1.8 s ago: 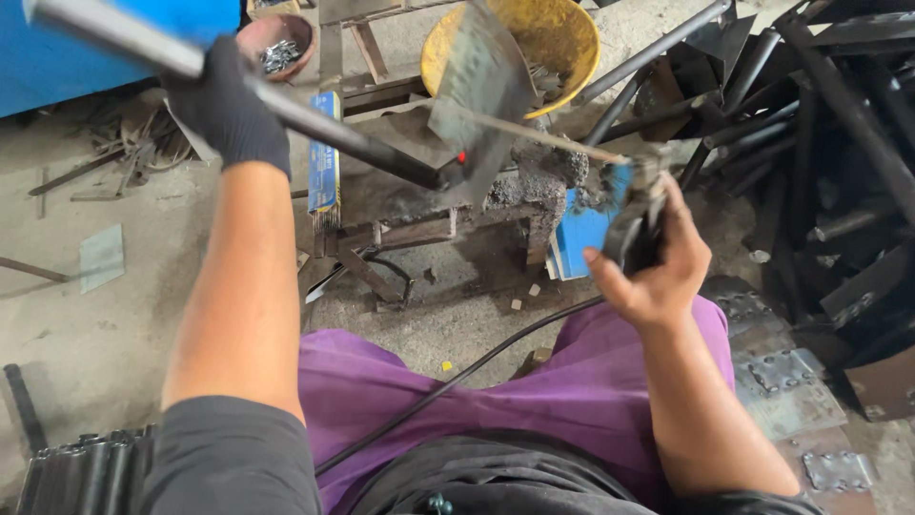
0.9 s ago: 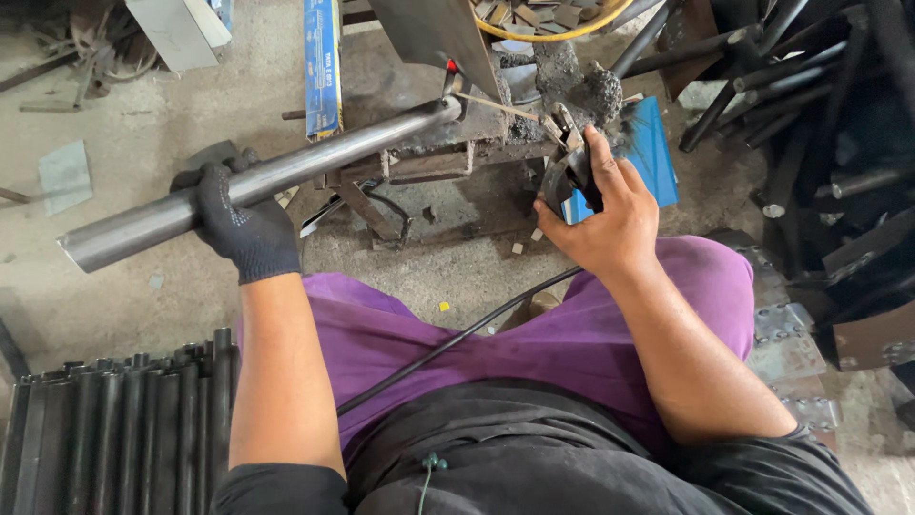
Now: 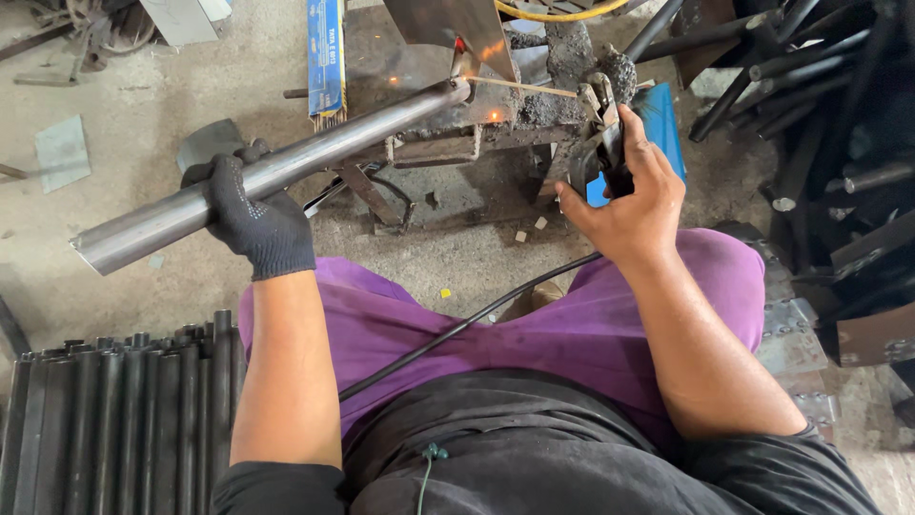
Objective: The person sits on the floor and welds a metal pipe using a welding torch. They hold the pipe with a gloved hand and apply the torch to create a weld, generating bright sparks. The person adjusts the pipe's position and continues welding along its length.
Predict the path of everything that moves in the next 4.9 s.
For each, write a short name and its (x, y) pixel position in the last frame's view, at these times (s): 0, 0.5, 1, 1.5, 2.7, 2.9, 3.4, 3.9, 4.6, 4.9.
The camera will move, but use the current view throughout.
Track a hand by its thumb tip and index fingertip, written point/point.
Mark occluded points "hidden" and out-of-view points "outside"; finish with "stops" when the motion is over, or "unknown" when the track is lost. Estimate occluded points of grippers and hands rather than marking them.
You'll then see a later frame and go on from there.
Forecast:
steel pipe with attached metal blade: (322, 150) (316, 154) (315, 156) stops
welding electrode holder with rod and cable: (603, 146) (564, 170) (646, 138) (587, 165) (604, 157) (605, 155) stops
right hand: (564, 186)/(628, 106) (547, 211)/(584, 133) (602, 160)/(636, 113) (553, 210)/(588, 161) (558, 200)/(606, 128) (559, 201)/(610, 123) (568, 187)/(624, 121) (562, 191)/(616, 122) (563, 187)/(611, 124) (561, 189)/(625, 122)

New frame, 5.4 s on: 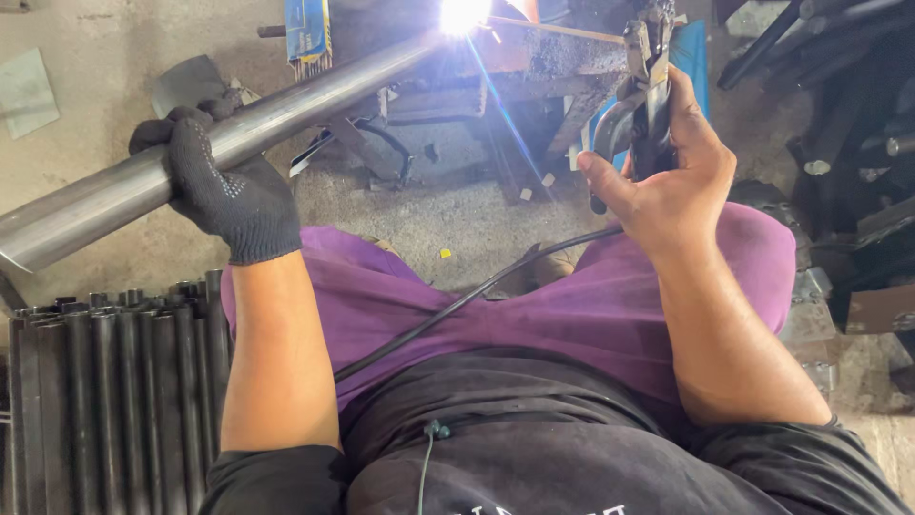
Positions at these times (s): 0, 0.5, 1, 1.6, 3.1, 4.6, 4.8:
steel pipe with attached metal blade: (286, 112) (268, 109) (282, 116) (289, 113) (291, 122) (284, 105) (282, 103)
welding electrode holder with rod and cable: (643, 103) (666, 96) (647, 101) (649, 100) (630, 115) (619, 120) (617, 118)
left hand: (189, 123)/(169, 128) (179, 126)/(183, 117) (186, 129)/(168, 131) (187, 127)/(174, 132) (209, 122)/(197, 119) (193, 92)/(186, 97) (200, 87)/(188, 92)
right hand: (583, 157)/(661, 71) (608, 134)/(649, 69) (584, 146)/(660, 61) (588, 146)/(662, 69) (576, 157)/(658, 73) (572, 161)/(640, 78) (571, 160)/(640, 78)

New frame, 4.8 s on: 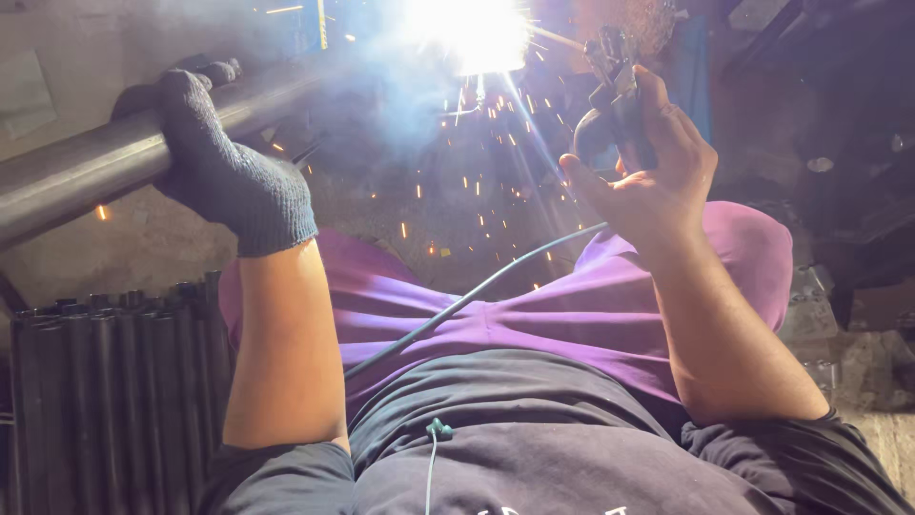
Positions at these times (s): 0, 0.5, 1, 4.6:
steel pipe with attached metal blade: (272, 97) (272, 70) (278, 36) hidden
welding electrode holder with rod and cable: (615, 110) (600, 119) (570, 137) (554, 192)
left hand: (186, 81)/(174, 87) (178, 38)/(150, 34) (164, 0)/outside unknown
right hand: (568, 154)/(638, 68) (556, 161)/(619, 78) (539, 182)/(589, 95) (524, 222)/(559, 159)

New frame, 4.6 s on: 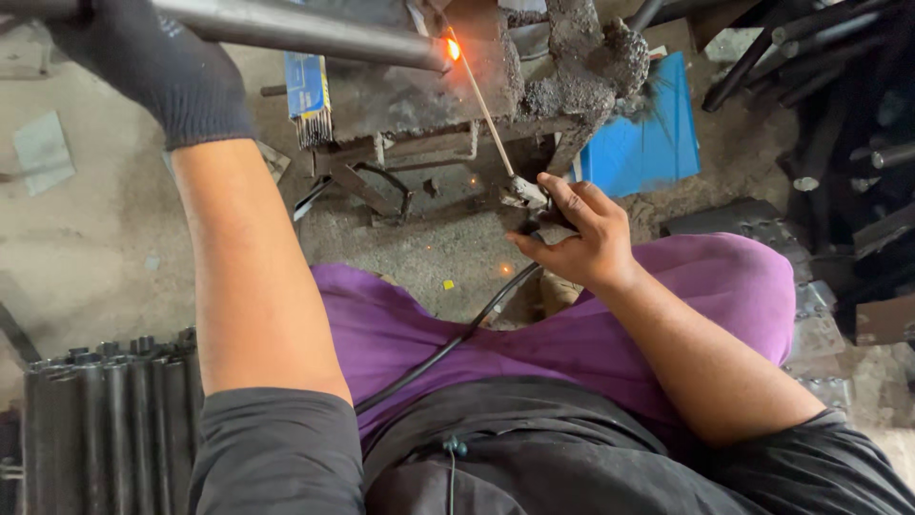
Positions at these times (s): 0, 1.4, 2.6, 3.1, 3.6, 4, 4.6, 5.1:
steel pipe with attached metal blade: hidden (269, 22) (290, 112) (458, 181) (504, 213) (496, 215) (499, 215) (504, 208)
welding electrode holder with rod and cable: (543, 205) (527, 192) (665, 138) (673, 130) (673, 108) (673, 98) (647, 101) (653, 96)
right hand: (516, 233)/(546, 174) (506, 219)/(529, 158) (615, 167)/(706, 99) (615, 169)/(697, 96) (625, 145)/(699, 67) (623, 143)/(691, 65) (608, 148)/(671, 68) (612, 144)/(675, 65)

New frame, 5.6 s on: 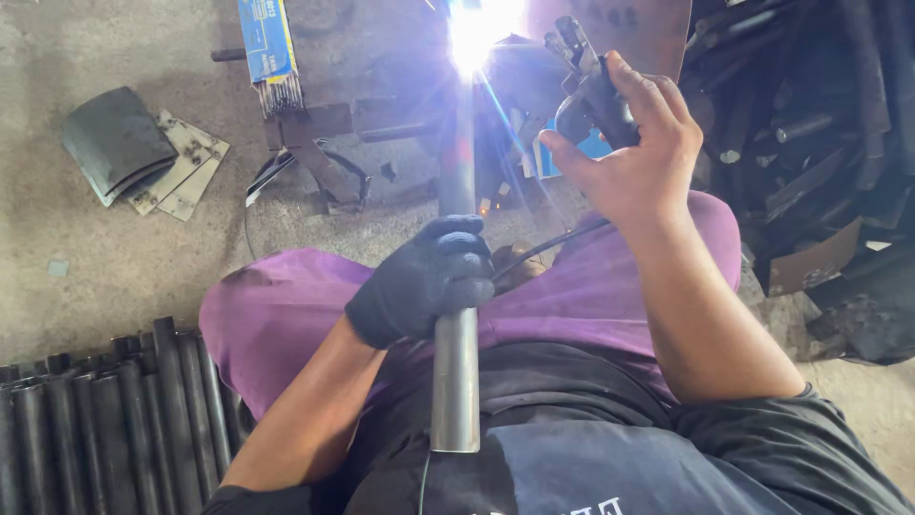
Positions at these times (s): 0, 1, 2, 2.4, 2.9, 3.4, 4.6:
steel pipe with attached metal blade: (457, 200) (458, 198) (466, 208) (482, 211) (481, 210) (478, 206) (468, 202)
welding electrode holder with rod and cable: (593, 90) (592, 93) (587, 85) (556, 91) (562, 84) (567, 81) (574, 90)
left hand: (474, 313)/(487, 298) (475, 317)/(488, 298) (501, 322)/(499, 315) (514, 324)/(514, 315) (514, 322)/(509, 318) (509, 320)/(518, 306) (497, 316)/(515, 295)
right hand: (553, 137)/(613, 61) (554, 141)/(612, 59) (547, 135)/(607, 54) (531, 145)/(572, 53) (538, 134)/(575, 51) (540, 131)/(583, 49) (547, 136)/(587, 59)

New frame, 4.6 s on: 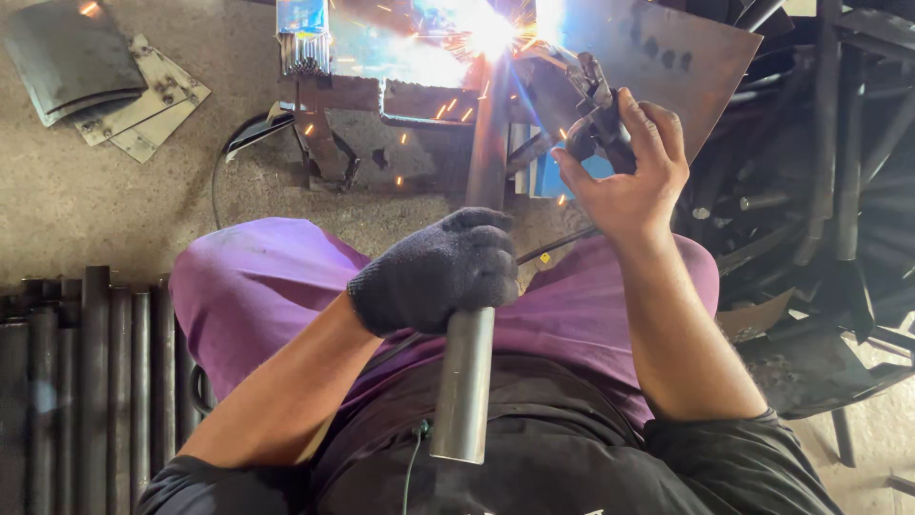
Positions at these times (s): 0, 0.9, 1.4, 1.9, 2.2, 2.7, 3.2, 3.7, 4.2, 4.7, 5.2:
steel pipe with attached metal blade: (486, 197) (479, 190) (480, 192) (476, 202) (477, 203) (475, 202) (472, 205) (477, 204) (471, 213) stops
welding electrode holder with rod and cable: (600, 117) (599, 125) (603, 124) (611, 121) (608, 121) (609, 120) (608, 126) (608, 127) (607, 132) (630, 127) (624, 134)
left hand: (489, 314)/(513, 297) (485, 309)/(502, 296) (487, 313)/(505, 298) (486, 314)/(500, 303) (485, 312)/(502, 307) (483, 315)/(501, 308) (480, 321)/(496, 309) (481, 321)/(499, 312) (475, 329)/(489, 319) stops
right hand: (562, 153)/(622, 93) (559, 158)/(619, 101) (564, 154)/(628, 96) (565, 152)/(633, 99) (564, 154)/(629, 99) (565, 152)/(629, 97) (564, 156)/(630, 106) (565, 157)/(629, 105) (565, 162)/(630, 113) (580, 155)/(653, 113) (578, 162)/(646, 117)

